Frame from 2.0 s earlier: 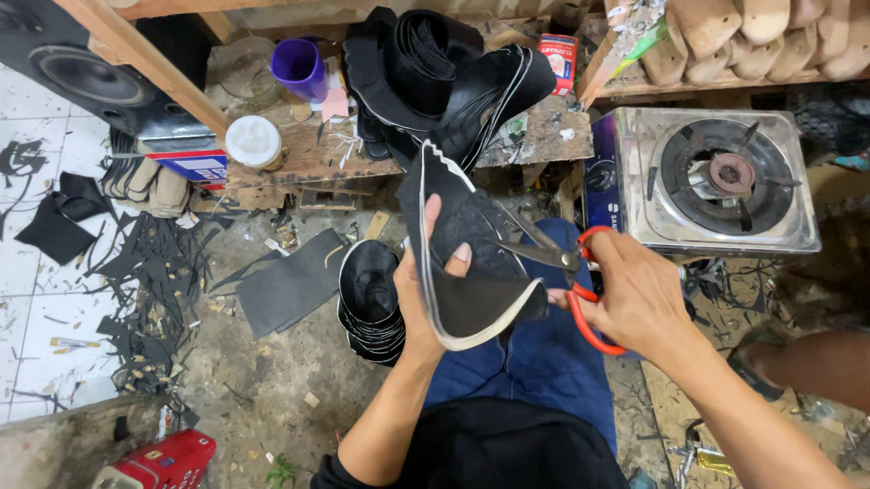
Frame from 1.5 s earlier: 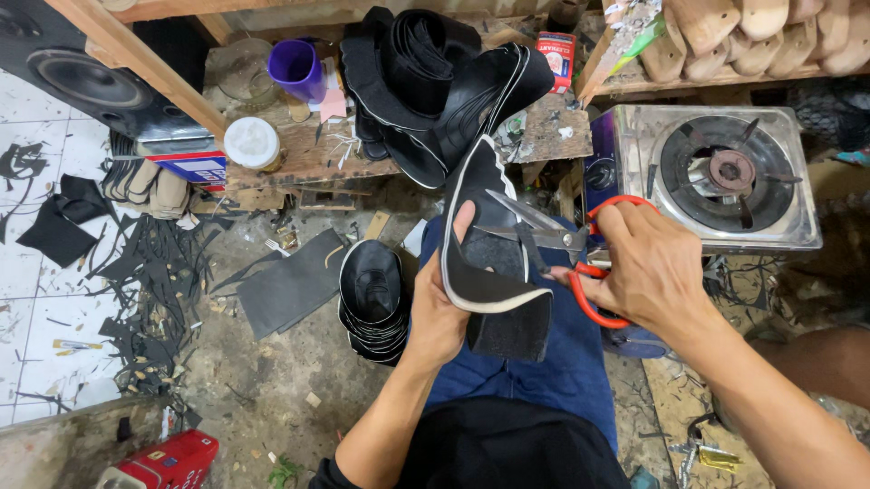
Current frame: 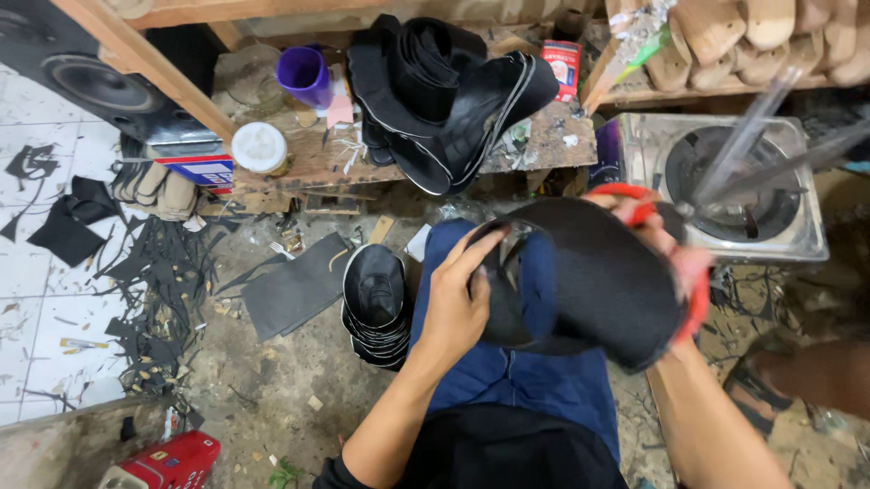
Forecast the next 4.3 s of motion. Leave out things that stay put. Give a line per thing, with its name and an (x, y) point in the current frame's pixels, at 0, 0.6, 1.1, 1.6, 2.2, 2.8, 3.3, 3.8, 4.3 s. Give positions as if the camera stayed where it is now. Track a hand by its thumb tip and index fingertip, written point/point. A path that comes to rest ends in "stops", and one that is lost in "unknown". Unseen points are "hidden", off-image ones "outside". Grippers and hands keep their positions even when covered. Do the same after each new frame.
red-handled scissors: (684, 217) (665, 200) (571, 256) (564, 263) (562, 268) (563, 268) (642, 235) (624, 253) (594, 260)
black shoe upper with white edge: (578, 278) (508, 227) outside outside outside stops
black shoe upper with white edge: hidden hidden hidden hidden (431, 62) (448, 81) (477, 312) (502, 325) (525, 316)
left hand: (478, 274)/(501, 232) (458, 286)/(437, 275) outside outside (432, 50)/(382, 36) (377, 123)/(357, 85) (493, 254)/(492, 226) (510, 279)/(496, 221) (528, 299)/(514, 233)
right hand: (642, 245)/(602, 211) (616, 211)/(612, 210) (539, 271)/(544, 269) (532, 277)/(539, 273) (529, 279)/(537, 276) (530, 279)/(537, 276) (575, 253)/(594, 242) (554, 270)/(597, 241) (548, 290)/(575, 254)

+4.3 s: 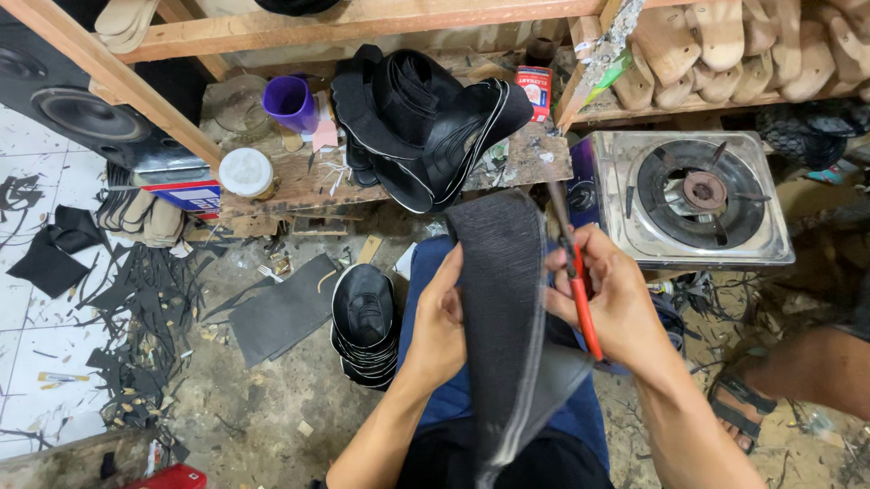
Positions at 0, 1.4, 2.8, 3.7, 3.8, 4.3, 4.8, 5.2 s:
red-handled scissors: (574, 269) (586, 286) (582, 295) (556, 296) (549, 293) (546, 294) (552, 301) (544, 295)
black shoe upper with white edge: (510, 326) (455, 313) (454, 319) (460, 335) (461, 337) (460, 337) (467, 341) (462, 336)
left hand: (512, 309)/(496, 246) (460, 281)/(446, 271) (448, 265)/(442, 251) (455, 279)/(471, 277) (472, 285)/(489, 284) (484, 287)/(499, 289) (488, 296)/(503, 298) (484, 292)/(501, 296)
right hand: (531, 300)/(555, 264) (567, 329)/(609, 271) (563, 320)/(601, 308) (540, 321)/(578, 301) (531, 316)/(573, 300) (523, 326)/(572, 307) (525, 328)/(574, 320) (519, 323)/(575, 308)

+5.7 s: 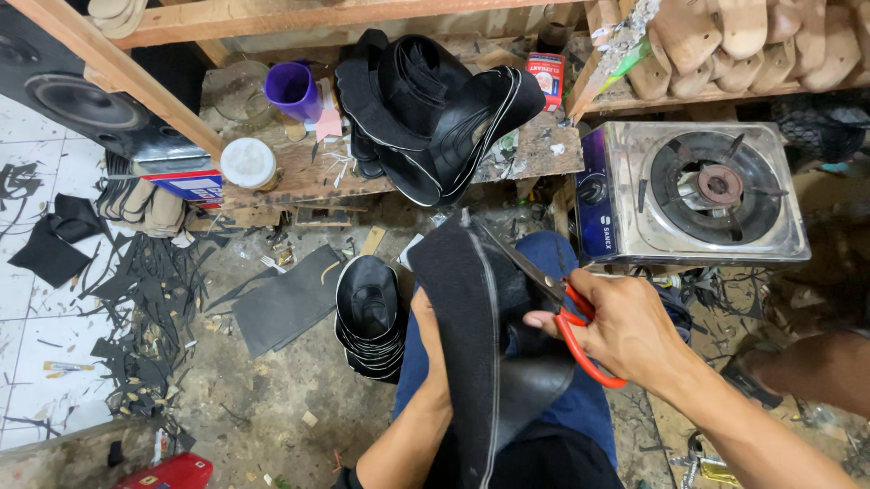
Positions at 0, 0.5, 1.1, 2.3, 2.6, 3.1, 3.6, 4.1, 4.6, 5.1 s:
red-handled scissors: (559, 293) (563, 287) (578, 261) (703, 218) (611, 241) (561, 266) (562, 265) (524, 264) stops
black shoe upper with white edge: (483, 340) (482, 341) (431, 321) (559, 297) (424, 152) outside outside stops
left hand: (462, 281)/(479, 283) (466, 281)/(470, 270) (495, 288)/(477, 223) (479, 363)/(459, 344) (388, 260)/(357, 255) outside (332, 7)/outside (483, 274)/(493, 265) stops
right hand: (531, 324)/(584, 308) (538, 327)/(590, 299) (554, 298)/(614, 245) (635, 232)/(645, 216) (574, 246)/(561, 261) (527, 276)/(529, 280) (528, 273)/(531, 276) (498, 273)/(512, 269) stops

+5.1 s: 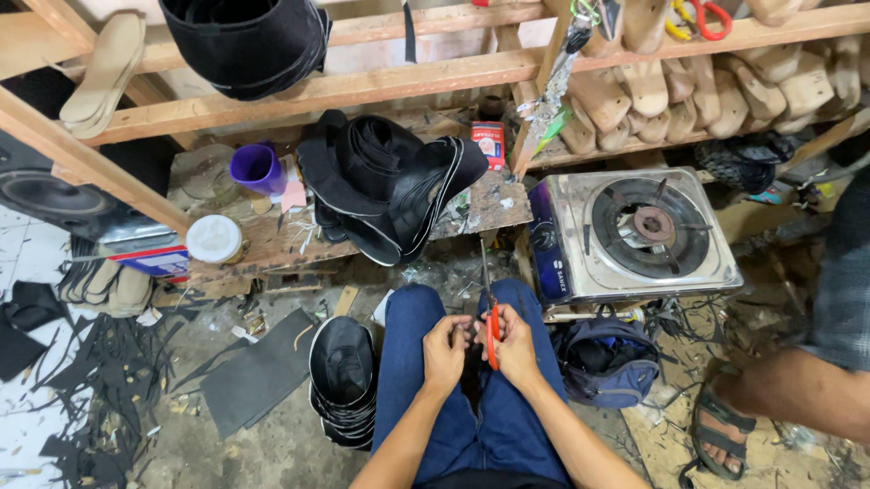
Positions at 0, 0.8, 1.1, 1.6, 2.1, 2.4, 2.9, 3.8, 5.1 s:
red-handled scissors: (491, 307) (494, 308) (499, 308) (497, 307) (497, 301) (489, 301) (493, 299) (549, 301) (561, 305)
black shoe upper with loose threads: (428, 181) (428, 181) (428, 181) (428, 181) (442, 176) (443, 161) (404, 99) (474, 260) (492, 388)
left hand: (459, 328)/(468, 318) (460, 328)/(469, 319) (464, 327)/(474, 317) (425, 251)/(431, 241) (455, 160)/(455, 147) (433, 110)/(441, 116) (404, 94)/(406, 75) (413, 338)/(419, 319) (487, 359)/(457, 288)
right hand: (475, 323)/(483, 315) (478, 326)/(486, 317) (482, 324)/(490, 315) (478, 319)/(487, 313) (478, 313)/(487, 309) (473, 316)/(481, 312) (477, 317)/(484, 313) (518, 334)/(535, 318) (529, 333)/(548, 303)

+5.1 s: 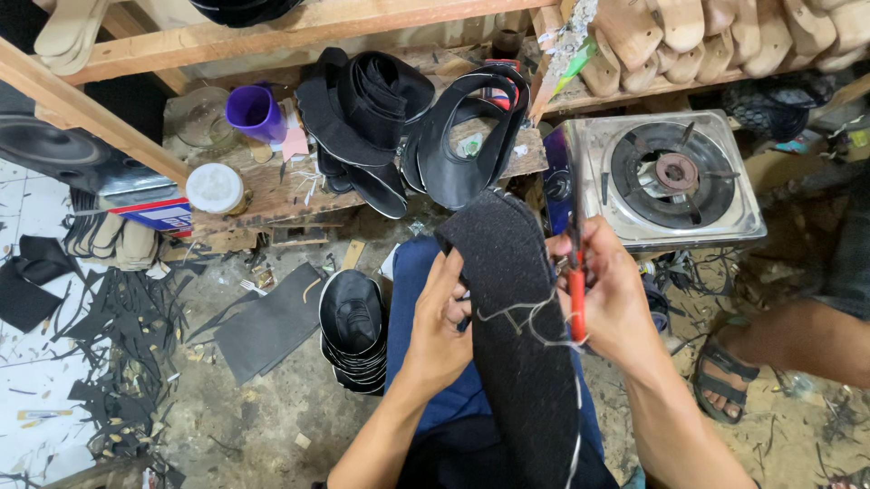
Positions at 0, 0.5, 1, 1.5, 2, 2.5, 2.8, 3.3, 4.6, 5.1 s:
red-handled scissors: (576, 255) (620, 240) (590, 280) (566, 274) (556, 281) (558, 287) (564, 292) (567, 289) (554, 275) (552, 275)
black shoe upper with loose threads: (517, 333) (463, 316) (436, 315) (461, 322) (473, 323) (454, 329) (450, 329) (455, 331) (481, 335) (466, 336)
left hand: (498, 310)/(468, 239) (490, 298)/(463, 245) (451, 272)/(432, 254) (448, 286)/(436, 249) (466, 289)/(404, 231) (472, 290)/(399, 227) (472, 289)/(425, 247) (454, 270)/(410, 216) (473, 285)/(446, 246) (484, 290)/(448, 236)
right hand: (542, 284)/(563, 253) (573, 274)/(591, 253) (587, 326)/(615, 264) (553, 329)/(593, 255) (548, 337)/(574, 266) (543, 342)/(580, 291) (542, 330)/(593, 301) (543, 335)/(580, 285) (549, 302)/(583, 283) (542, 309)/(586, 287)

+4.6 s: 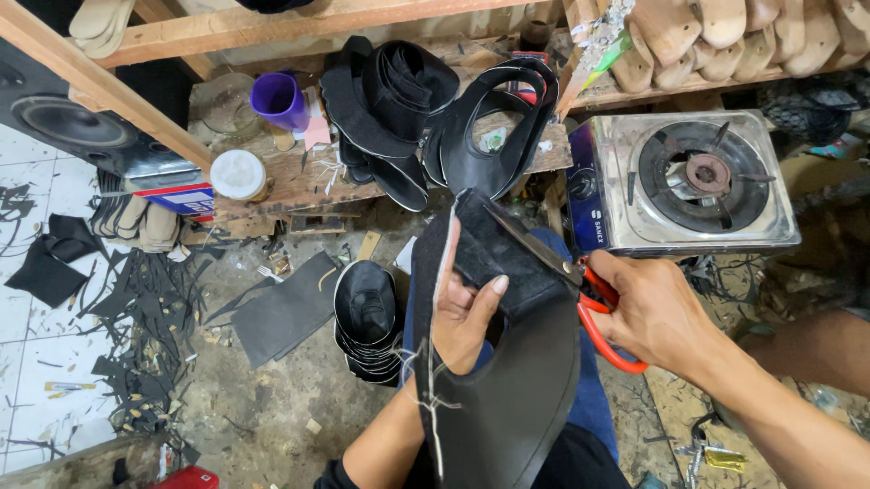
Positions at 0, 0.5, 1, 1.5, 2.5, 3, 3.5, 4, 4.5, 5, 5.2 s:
red-handled scissors: (575, 276) (573, 275) (582, 258) (583, 242) (599, 241) (597, 244) (587, 252) (615, 228) (598, 226) (595, 228) (573, 262)
black shoe upper with loose threads: (496, 333) (481, 332) (387, 245) (422, 203) (414, 197) (403, 203) (402, 210) (477, 341) (488, 337) (521, 296) (519, 161)
left hand: (491, 282)/(465, 242) (503, 288)/(468, 232) (489, 284)/(448, 216) (504, 305)/(479, 225) (509, 306)/(494, 219) (500, 303)/(488, 235) (505, 293)/(482, 213) (487, 270)/(478, 231) (489, 265)/(489, 236) (479, 298)/(483, 260) (484, 308)/(474, 280)
right hand: (568, 303)/(605, 285) (561, 310)/(608, 289) (557, 302)/(610, 253) (561, 289)/(612, 220) (574, 279)/(637, 221) (571, 293)/(622, 224) (565, 293)/(622, 261) (576, 265)/(582, 264) (547, 266)/(559, 248) (539, 274)/(553, 251) (531, 270)/(526, 269)

